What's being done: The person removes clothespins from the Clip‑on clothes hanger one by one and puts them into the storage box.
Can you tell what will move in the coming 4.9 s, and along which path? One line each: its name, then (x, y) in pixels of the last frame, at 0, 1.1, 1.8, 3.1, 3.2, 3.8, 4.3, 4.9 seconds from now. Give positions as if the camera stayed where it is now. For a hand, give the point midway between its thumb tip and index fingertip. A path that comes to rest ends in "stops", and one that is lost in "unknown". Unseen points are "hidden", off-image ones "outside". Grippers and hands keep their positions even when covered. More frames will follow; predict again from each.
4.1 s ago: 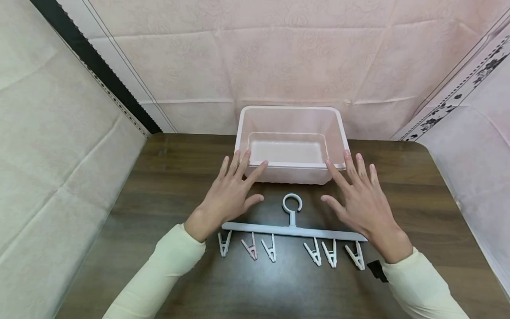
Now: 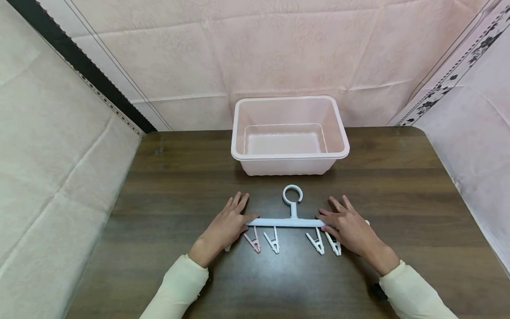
light blue clip hanger: (294, 222) (297, 213) (303, 204) (297, 187) (297, 186) (294, 180) (287, 176) (285, 173)
white clothespin: hidden hidden hidden hidden hidden (376, 194) (372, 190) (371, 184)
white clothespin: (335, 245) (337, 235) (346, 225) (345, 209) (346, 209) (343, 197) (339, 192) (339, 188)
white clothespin: (317, 243) (319, 233) (325, 223) (321, 206) (321, 205) (320, 198) (315, 193) (313, 190)
left hand: (251, 222) (252, 215) (255, 206) (261, 188) (260, 187) (256, 182) (250, 179) (247, 178)
right hand: (317, 222) (323, 215) (330, 205) (326, 186) (326, 186) (347, 174) (379, 165) (372, 176)

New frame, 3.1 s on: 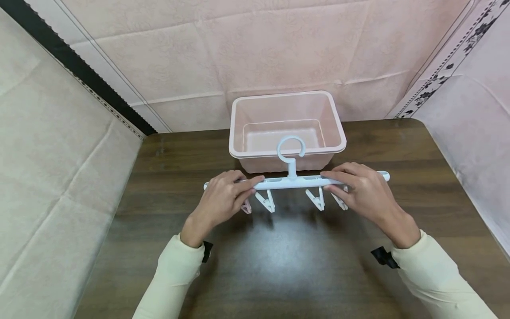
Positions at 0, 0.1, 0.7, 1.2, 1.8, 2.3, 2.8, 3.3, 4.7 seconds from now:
light blue clip hanger: (292, 182) (293, 181) (289, 175) (283, 171) stops
white clothespin: hidden hidden (366, 184) (362, 181) (362, 175) (365, 175) (371, 175) (375, 175) (387, 174)
white clothespin: (341, 202) (341, 202) (337, 190) (333, 184) (333, 181) (328, 181) (328, 181) (332, 182) (336, 184)
white clothespin: (317, 199) (317, 199) (315, 191) (311, 187) (308, 184) (305, 183) (306, 184) stops
left hand: (258, 184) (257, 184) (253, 179) (247, 176) stops
right hand: (322, 181) (322, 180) (342, 167) (373, 157) (368, 168) (365, 171) (370, 171) (376, 172) (389, 172)

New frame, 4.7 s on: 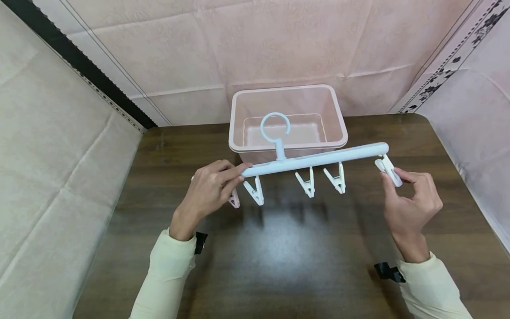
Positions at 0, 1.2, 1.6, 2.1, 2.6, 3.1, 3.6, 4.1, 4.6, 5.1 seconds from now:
white clothespin: (389, 171) (365, 157) (347, 141) (342, 129) (331, 128) (325, 132) (297, 141) stops
white clothespin: (337, 181) (327, 178) (325, 179) (324, 181) (322, 182) (323, 182) (324, 182) (328, 181) stops
white clothespin: (307, 184) (300, 182) (299, 183) (298, 184) (297, 185) (297, 186) (297, 185) (301, 185) stops
right hand: (391, 169) (370, 156) (351, 141) (345, 128) (330, 128) (325, 132) (325, 124) (327, 123) (333, 136) (333, 155)

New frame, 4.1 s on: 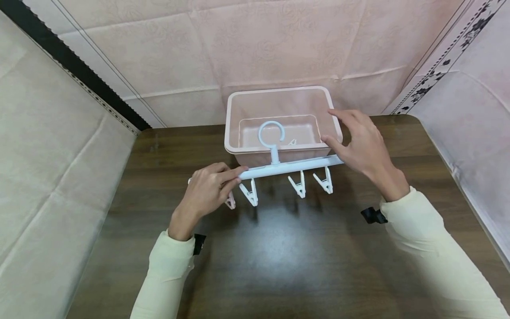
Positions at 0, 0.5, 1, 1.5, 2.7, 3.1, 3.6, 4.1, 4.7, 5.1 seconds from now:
white clothespin: (325, 182) (327, 180) (326, 181) (332, 179) (335, 177) (341, 176) (343, 177) (344, 177) stops
right hand: (324, 124) (329, 137) (329, 156) (337, 170) (335, 174) (339, 173) (339, 175) (341, 175) (342, 172) (347, 171)

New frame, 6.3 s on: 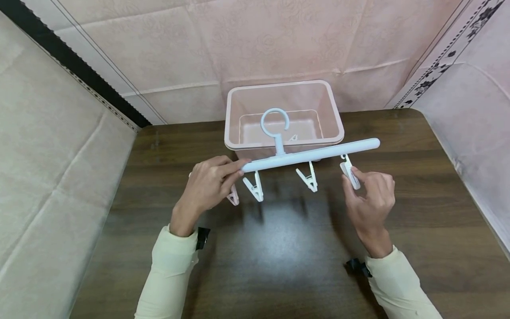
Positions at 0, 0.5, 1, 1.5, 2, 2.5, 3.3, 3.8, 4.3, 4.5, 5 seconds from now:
white clothespin: (351, 173) (354, 177) (356, 165) (352, 149) (343, 136) (334, 126) (328, 115) (322, 119) hidden hidden hidden
right hand: (350, 170) (354, 175) (355, 163) (351, 146) (342, 134) (333, 127) (325, 113) (321, 119) stops

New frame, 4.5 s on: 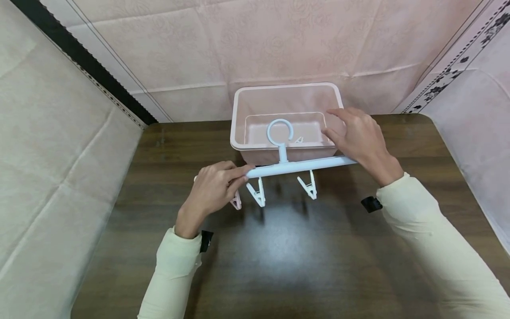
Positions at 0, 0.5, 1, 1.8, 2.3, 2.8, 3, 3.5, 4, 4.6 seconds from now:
white clothespin: (309, 186) (311, 185) (312, 184) (314, 182) (313, 180) (314, 181) (314, 181) (314, 182) (317, 182) (321, 182)
right hand: (325, 120) (325, 123) (328, 140) (328, 163) (323, 174) (318, 177) stops

